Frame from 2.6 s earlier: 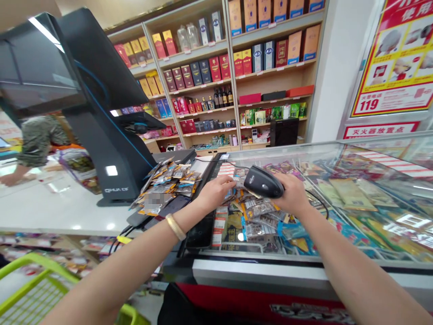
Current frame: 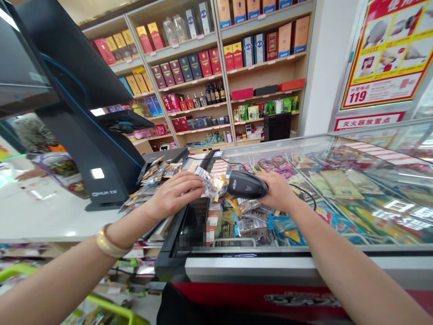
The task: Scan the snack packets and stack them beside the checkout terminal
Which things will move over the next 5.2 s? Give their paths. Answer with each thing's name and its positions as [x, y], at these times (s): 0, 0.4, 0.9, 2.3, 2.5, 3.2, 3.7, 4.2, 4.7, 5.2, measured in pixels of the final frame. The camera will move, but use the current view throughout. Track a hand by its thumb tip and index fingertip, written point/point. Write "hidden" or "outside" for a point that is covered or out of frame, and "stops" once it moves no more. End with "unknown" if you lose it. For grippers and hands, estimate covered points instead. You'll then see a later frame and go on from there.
black handheld barcode scanner: [246, 185] [257, 174] [259, 175] [247, 190] [242, 196] [248, 187] [253, 180] [253, 181] [244, 193] [246, 190]
orange-edged snack packet: [209, 184] [232, 185] [231, 184] hidden hidden hidden hidden hidden hidden hidden
orange-edged snack packet: hidden hidden hidden [175, 195] [190, 191] [214, 190] [199, 194] stops
orange-edged snack packet: hidden hidden hidden hidden hidden [178, 210] [181, 209] [183, 208] [197, 199] [213, 199]
left hand: [197, 197]/[205, 197] [221, 189]/[226, 189] [214, 197]/[221, 191] [184, 206]/[178, 190] [201, 203]/[196, 184] [230, 203]/[226, 185] [202, 203]/[197, 186] [182, 216]/[183, 201] [193, 210]/[199, 187] [213, 210]/[213, 189]
right hand: [256, 194]/[249, 188] [261, 183]/[258, 175] [263, 185]/[261, 179] [251, 197]/[247, 189] [250, 201]/[245, 194] [254, 195]/[249, 186] [259, 189]/[254, 179] [258, 190]/[254, 180] [252, 198]/[247, 190] [253, 196]/[248, 188]

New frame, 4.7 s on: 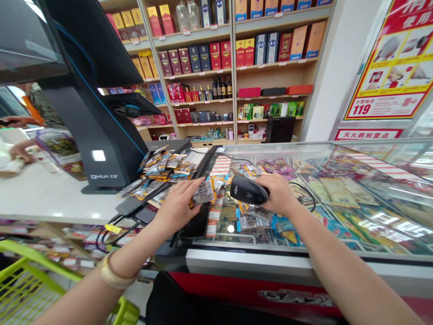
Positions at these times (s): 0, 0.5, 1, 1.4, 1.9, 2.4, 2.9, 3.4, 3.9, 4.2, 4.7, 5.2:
orange-edged snack packet: [203, 191] [219, 193] [228, 205] stops
orange-edged snack packet: hidden hidden hidden [172, 193] [175, 197] [204, 190] [214, 192] [228, 188] [225, 193] [225, 193] [225, 193] hidden
pale-edged snack packet: hidden hidden hidden hidden hidden hidden hidden hidden [130, 187] [131, 188] [129, 182] [191, 181]
left hand: [196, 202]/[204, 180] [216, 205]/[218, 184] [188, 194]/[184, 180] [172, 200]/[169, 188] [174, 205]/[173, 182] [196, 201]/[204, 175] [208, 203]/[214, 179] [227, 198]/[228, 182] [136, 185]/[129, 182] [134, 190]/[127, 190] [132, 188]/[117, 174] [187, 190]/[184, 167]

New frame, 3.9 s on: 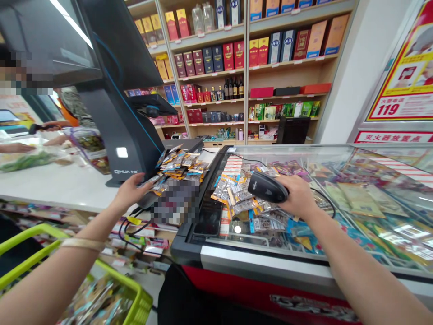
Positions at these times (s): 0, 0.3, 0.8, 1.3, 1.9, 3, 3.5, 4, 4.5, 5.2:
black handheld barcode scanner: [267, 189] [266, 190] [265, 190] [261, 195] [262, 192] [264, 191] [264, 189] [266, 186] [274, 179] [274, 181]
pale-edged snack packet: [149, 182] [149, 183] [148, 177] [206, 179] [235, 183] [237, 187] hidden hidden hidden hidden
blue-edged snack packet: hidden hidden hidden hidden hidden hidden [208, 170] [229, 177] [246, 182] [246, 185]
left hand: [154, 180]/[148, 178] [152, 185]/[145, 184] [151, 183]/[138, 169] [202, 187]/[200, 165] [236, 191]/[236, 170] unknown
right hand: [272, 195]/[269, 186] [271, 196]/[268, 188] [271, 196]/[266, 187] [266, 200]/[262, 191] [268, 198]/[264, 189] [271, 197]/[265, 188] [271, 196]/[265, 186] [271, 193]/[269, 186] [279, 188]/[276, 179] [279, 189]/[277, 180]

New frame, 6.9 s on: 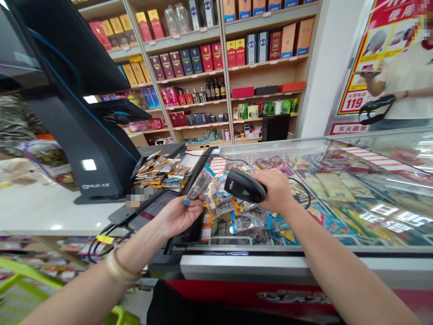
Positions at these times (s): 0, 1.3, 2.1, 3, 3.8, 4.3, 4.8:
black handheld barcode scanner: [244, 187] [258, 174] [255, 179] [240, 194] [248, 188] [248, 190] [245, 191]
blue-edged snack packet: [199, 185] [214, 183] stops
orange-edged snack packet: hidden hidden [141, 198] [195, 197] [217, 224] stops
left hand: [198, 204]/[197, 192] [228, 201]/[220, 173] [143, 204]/[132, 193] [187, 209]/[192, 185] [154, 179]/[151, 170] [134, 179]/[135, 176] unknown
right hand: [251, 191]/[248, 184] [262, 182]/[261, 174] [258, 185]/[258, 178] [247, 198]/[245, 192] [254, 193]/[249, 185] [254, 194]/[249, 188] [252, 196]/[247, 189]

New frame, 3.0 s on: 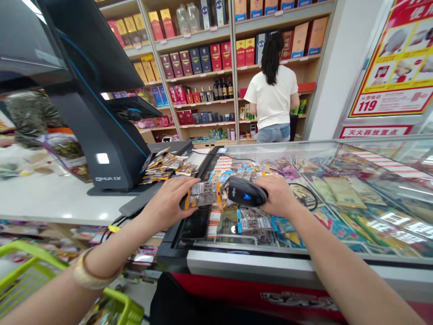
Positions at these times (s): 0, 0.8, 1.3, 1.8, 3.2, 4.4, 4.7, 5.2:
black handheld barcode scanner: [246, 193] [255, 188] [254, 190] [252, 191] [253, 186] [250, 189] [246, 194] [256, 181]
orange-edged snack packet: [203, 194] [221, 223] stops
blue-edged snack packet: hidden hidden [147, 165] hidden [208, 200] stops
blue-edged snack packet: hidden hidden hidden hidden hidden [201, 174] [211, 177] [216, 178]
left hand: [194, 205]/[200, 182] [162, 175]/[160, 166] [143, 174]/[144, 171] unknown
right hand: [254, 198]/[251, 192] [261, 193]/[256, 185] [261, 195]/[255, 188] [258, 195]/[254, 188] [260, 192]/[255, 184] [257, 195]/[252, 187] [252, 198]/[248, 191] [260, 189]/[257, 180]

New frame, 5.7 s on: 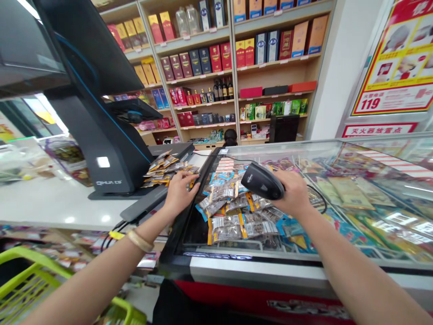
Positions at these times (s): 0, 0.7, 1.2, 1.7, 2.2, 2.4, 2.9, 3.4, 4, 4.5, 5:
black handheld barcode scanner: [262, 182] [261, 186] [259, 187] [254, 193] [260, 184] [259, 186] [261, 189] [262, 190] [260, 189] [255, 193] [251, 194]
orange-edged snack packet: hidden [164, 164] [151, 163] [201, 185] [224, 207] [229, 214] stops
orange-edged snack packet: hidden hidden hidden hidden hidden hidden hidden [165, 159] [168, 160] [198, 178] [217, 180]
left hand: [197, 183]/[198, 177] [160, 170]/[158, 167] [139, 162]/[141, 161] [192, 189]/[189, 190] [209, 204]/[213, 208] [209, 216]/[231, 215] [164, 160]/[163, 157] [164, 154]/[161, 155] [164, 157]/[165, 156] [186, 185]/[195, 186] [201, 193]/[207, 192]
right hand: [266, 190]/[264, 181] [267, 193]/[262, 183] [266, 193]/[261, 184] [260, 198]/[256, 189] [265, 192]/[261, 182] [266, 193]/[262, 182] [266, 194]/[262, 184] [267, 194]/[261, 185] [265, 194]/[261, 186] [259, 199]/[256, 189] [256, 201]/[254, 191]

